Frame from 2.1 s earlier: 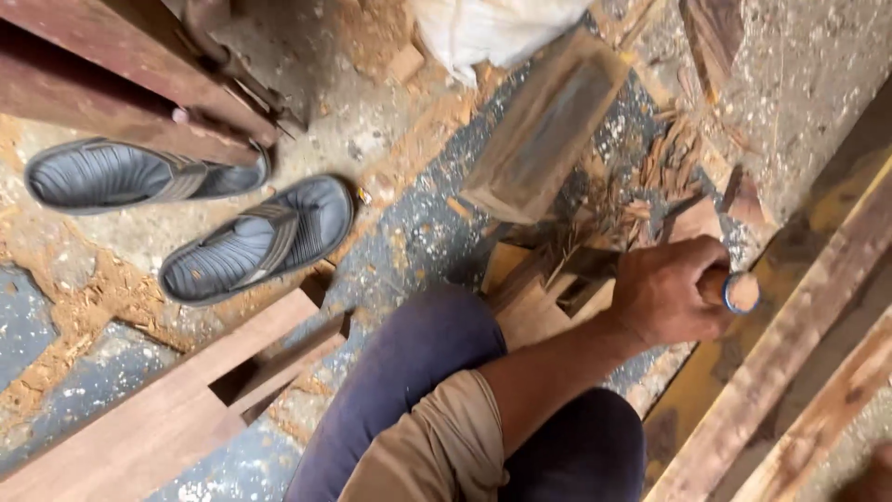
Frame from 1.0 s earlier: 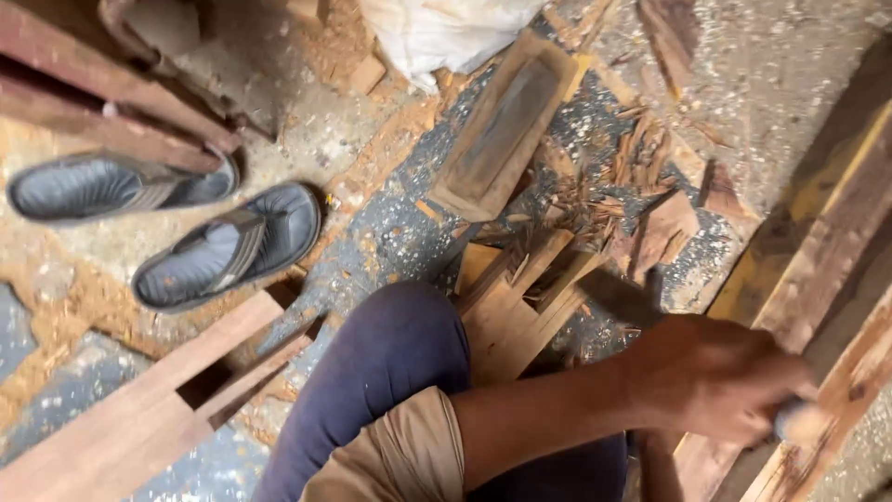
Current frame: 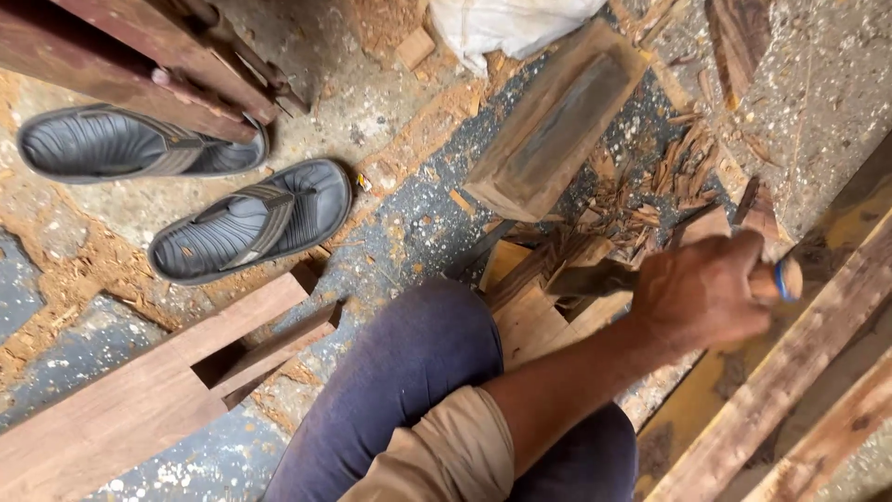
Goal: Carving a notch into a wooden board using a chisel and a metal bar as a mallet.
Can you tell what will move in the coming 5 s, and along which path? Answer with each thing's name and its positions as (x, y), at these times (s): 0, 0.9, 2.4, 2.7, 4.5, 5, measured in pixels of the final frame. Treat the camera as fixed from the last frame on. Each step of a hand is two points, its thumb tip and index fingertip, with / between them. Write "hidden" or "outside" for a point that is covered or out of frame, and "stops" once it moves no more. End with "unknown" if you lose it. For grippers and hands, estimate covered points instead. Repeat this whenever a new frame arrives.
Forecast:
wide chisel with wooden handle and blue bands: (676, 282) (757, 331) (574, 259) (541, 264) (534, 334) (528, 326)
round dark metal bar: hidden (688, 329) (655, 340) stops
wooden board with diagonal cut and slotted end: (537, 328) (561, 344) (574, 290) (550, 278) (501, 342) (491, 333)
left hand: (763, 288)/(745, 262) (620, 236)/(607, 225) (574, 301)/(600, 308) (549, 288)/(567, 289) unknown
right hand: (803, 226)/(790, 228) (648, 353)/(672, 335) (569, 287)/(594, 285) (552, 279)/(571, 271) (493, 350)/(482, 337) (479, 348)/(480, 343)

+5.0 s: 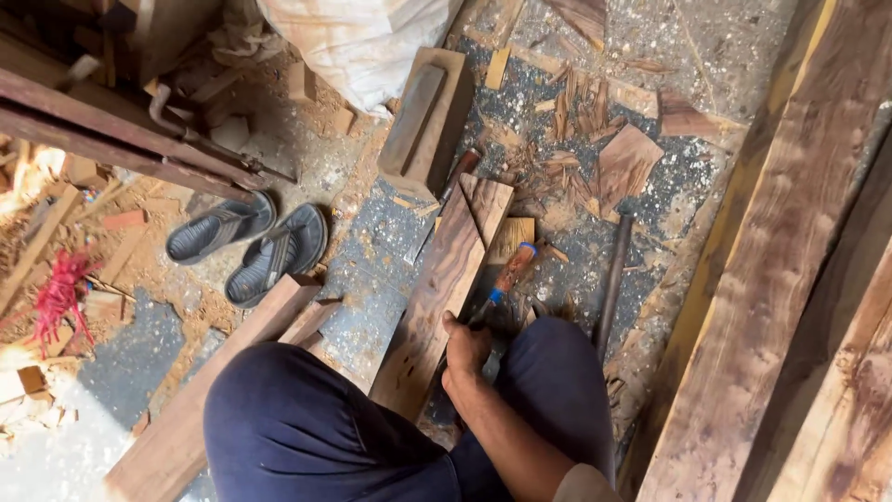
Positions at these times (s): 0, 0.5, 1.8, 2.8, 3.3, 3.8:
wide chisel with wooden handle and blue bands: (498, 294) (551, 259) (469, 147) (437, 128) (600, 148) (581, 176)
round dark metal bar: (612, 286) (612, 286) (702, 60) (531, 166) (718, 307) hidden
wooden board with diagonal cut and slotted end: (440, 296) (453, 274) stops
right hand: (447, 316)/(462, 318) (487, 281)/(508, 288) (664, 90)/(700, 98) (581, 229)/(582, 198) (667, 334)/(680, 336) (707, 271)/(716, 270)

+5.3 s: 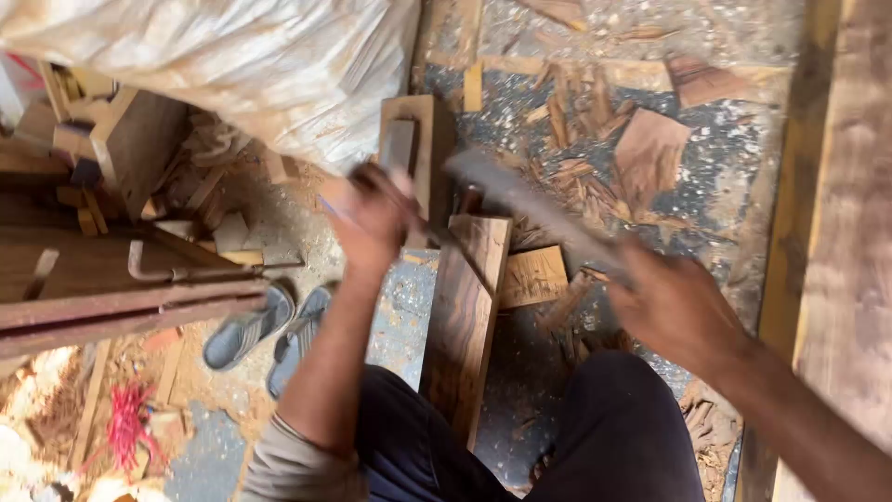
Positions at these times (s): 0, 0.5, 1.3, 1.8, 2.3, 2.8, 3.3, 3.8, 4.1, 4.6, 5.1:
wide chisel with wooden handle and blue bands: (376, 212) (582, 121) (570, 133) (556, 148) (425, 285) (520, 395) (596, 462) (669, 391) (611, 345) (562, 344) (566, 364)
round dark metal bar: (557, 223) (795, 248) (758, 186) (714, 192) (644, 242) (611, 291) stops
wooden board with diagonal cut and slotted end: (461, 321) (461, 321) (461, 321) (461, 321) (461, 321) (400, 316) (427, 341) (414, 348) (409, 366) (438, 350) (437, 341)
left hand: (428, 191)/(416, 191) (630, 133)/(603, 92) (608, 147)/(590, 108) (593, 166)/(576, 135) (488, 277)/(458, 275) (557, 418)/(549, 395) outside (461, 327)/(384, 279) (468, 348)/(394, 292) (477, 333)/(422, 302) (476, 323)/(440, 331)
right hand: (619, 283)/(613, 258) (741, 301)/(746, 309) (679, 217)/(690, 209) (698, 196)/(703, 189) (648, 286)/(671, 279) (463, 257)/(435, 222) (657, 425)/(647, 397) (641, 422)/(662, 365) (603, 406)/(627, 332) (576, 373)/(569, 340) (579, 400)/(576, 356)

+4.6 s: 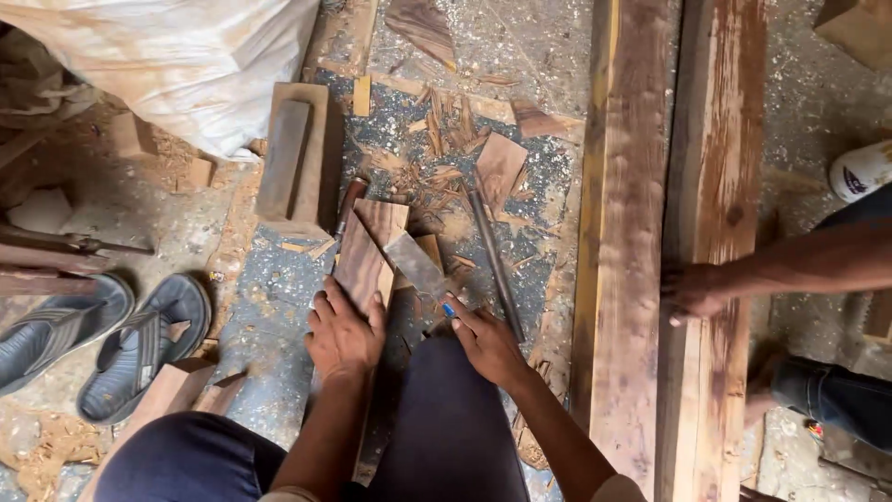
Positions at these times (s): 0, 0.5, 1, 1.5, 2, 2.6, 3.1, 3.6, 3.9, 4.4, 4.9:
wide chisel with wooden handle and blue bands: (446, 304) (447, 324) (433, 301) (445, 312) (438, 295) (418, 267) (437, 289) (415, 255) (449, 310) (442, 305) (425, 277)
wooden board with diagonal cut and slotted end: (355, 300) (356, 291) (345, 290) (351, 285) (348, 269) (339, 262) (340, 257) (341, 266) (341, 272) (350, 263) (356, 262)
left hand: (378, 299)/(322, 277) (377, 290)/(340, 303) (374, 284)/(338, 296) (372, 279)/(335, 289) (375, 279)/(335, 285) (370, 275)/(335, 286) (370, 272)/(331, 283) stops
right hand: (457, 326)/(451, 300) (458, 351)/(454, 316) (446, 327)/(439, 292) (447, 323)/(438, 292) (450, 321)/(441, 284) (437, 302)/(429, 270) (445, 307)/(436, 272) (442, 294)/(434, 260) (453, 323)/(446, 285) (452, 334)/(445, 298) (429, 297)/(422, 261)

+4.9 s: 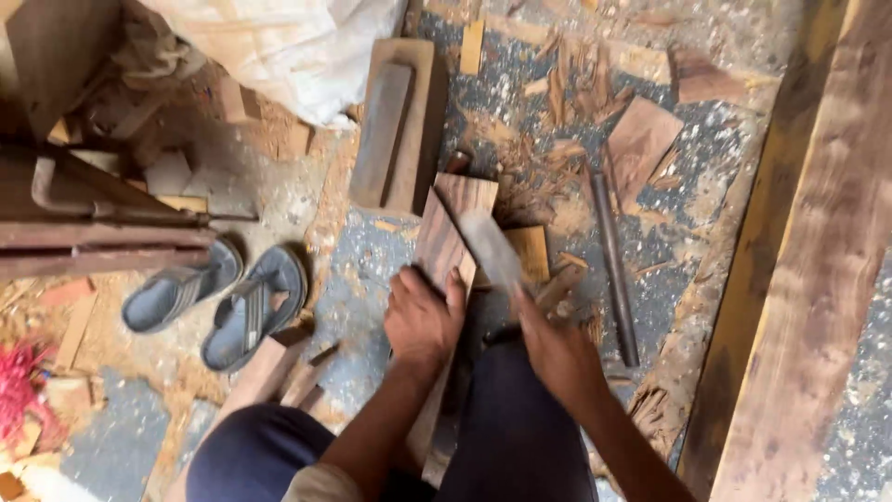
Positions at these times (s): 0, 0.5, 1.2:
wide chisel with wooden handle and blue bands: (519, 296) (524, 304) (662, 462)
wooden board with diagonal cut and slotted end: (439, 279) (441, 284) (434, 313)
left hand: (455, 275)/(414, 275) (456, 279)/(414, 282) (463, 314)/(405, 266)
right hand: (519, 319)/(519, 277) (528, 332)/(529, 291) outside/(646, 461)

